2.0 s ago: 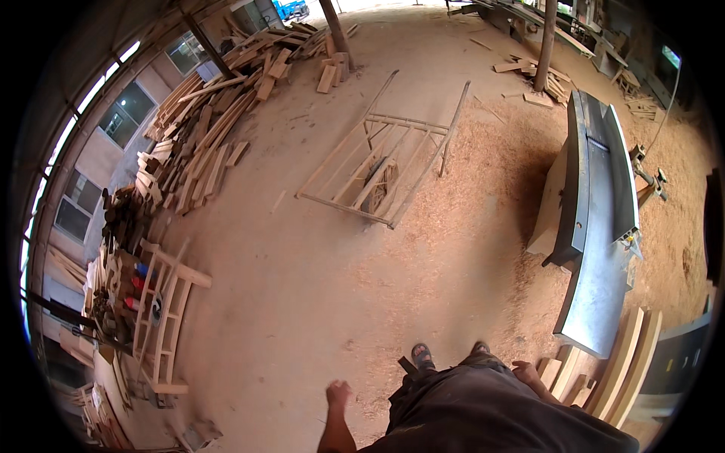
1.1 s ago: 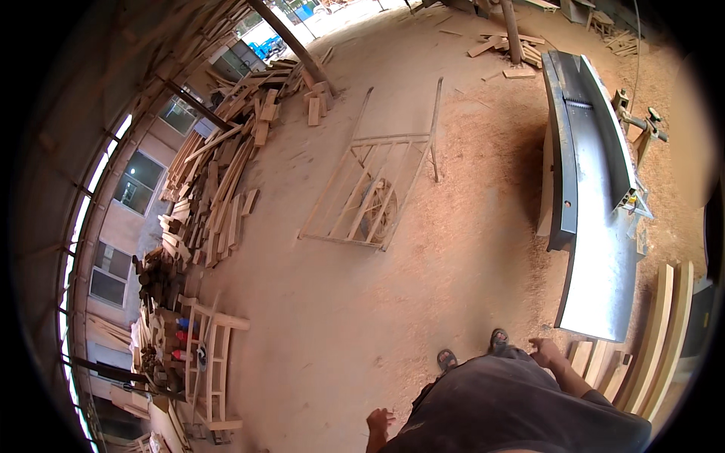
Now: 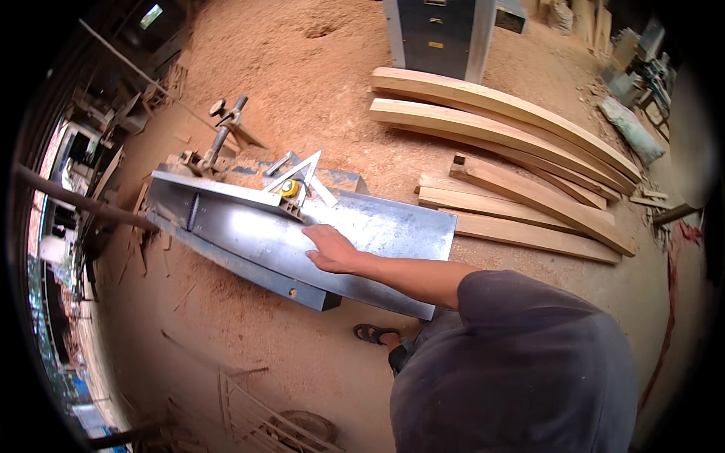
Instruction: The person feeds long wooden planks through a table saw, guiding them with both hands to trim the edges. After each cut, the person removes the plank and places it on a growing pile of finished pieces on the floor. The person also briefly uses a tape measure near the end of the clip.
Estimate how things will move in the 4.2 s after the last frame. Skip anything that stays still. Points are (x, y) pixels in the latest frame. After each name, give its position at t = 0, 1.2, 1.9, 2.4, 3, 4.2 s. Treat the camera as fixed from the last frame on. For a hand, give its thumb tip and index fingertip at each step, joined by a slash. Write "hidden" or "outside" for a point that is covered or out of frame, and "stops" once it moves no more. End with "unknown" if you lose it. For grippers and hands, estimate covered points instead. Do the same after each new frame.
yellow tape measure: (290, 189) hidden hidden hidden hidden (312, 184)
left hand: (397, 418)/(398, 417) (252, 276)/(261, 267) (304, 325)/(308, 328) (314, 440)/(331, 436) (243, 285)/(261, 281) (228, 306)/(229, 308)
right hand: (311, 254)/(305, 231) (269, 188)/(287, 181) (283, 178)/(302, 175) (279, 176)/(298, 171) (273, 194)/(294, 188) (306, 187)/(323, 186)

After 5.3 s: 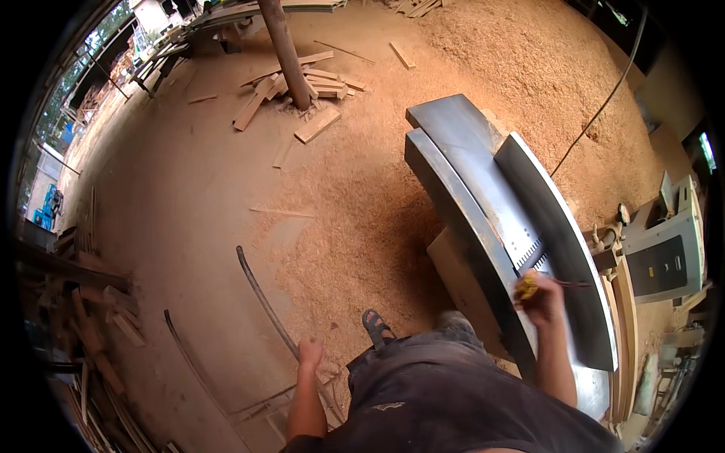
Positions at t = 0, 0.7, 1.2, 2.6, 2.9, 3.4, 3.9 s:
yellow tape measure: (527, 288) (269, 209) (205, 175) (214, 124) (197, 127) (180, 130) (166, 118)
left hand: (319, 348)/(313, 347) (261, 209)/(256, 196) (197, 180)/(194, 178) (151, 164)/(154, 169) (139, 159)/(141, 163) (138, 140)/(138, 144) (140, 120)/(139, 124)
right hand: (544, 278)/(536, 276) (267, 197)/(263, 213) (201, 179)/(210, 180) (211, 124)/(213, 128) (194, 128)/(197, 129) (181, 129)/(179, 132) (169, 117)/(167, 118)

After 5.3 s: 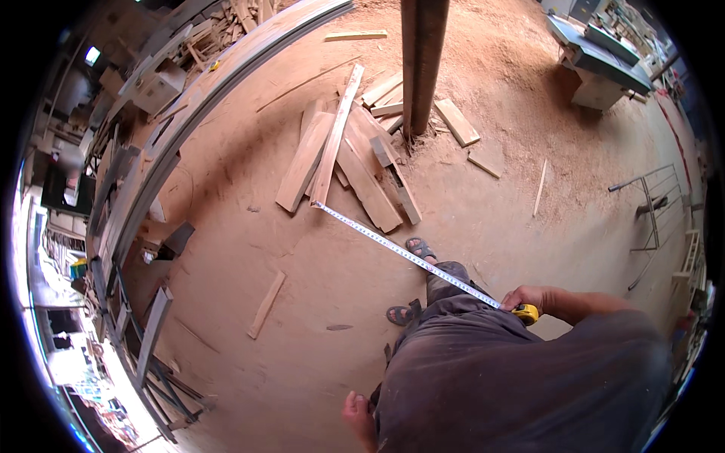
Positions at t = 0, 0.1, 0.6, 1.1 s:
yellow tape measure: (526, 314) (527, 311) (560, 344) (583, 309)
left hand: (359, 396)/(357, 389) (357, 391)/(352, 385) (364, 314)/(352, 304) (448, 222)/(430, 218)
right hand: (502, 307)/(497, 318) (504, 306)/(500, 316) (545, 328)/(539, 335) (569, 296)/(563, 304)

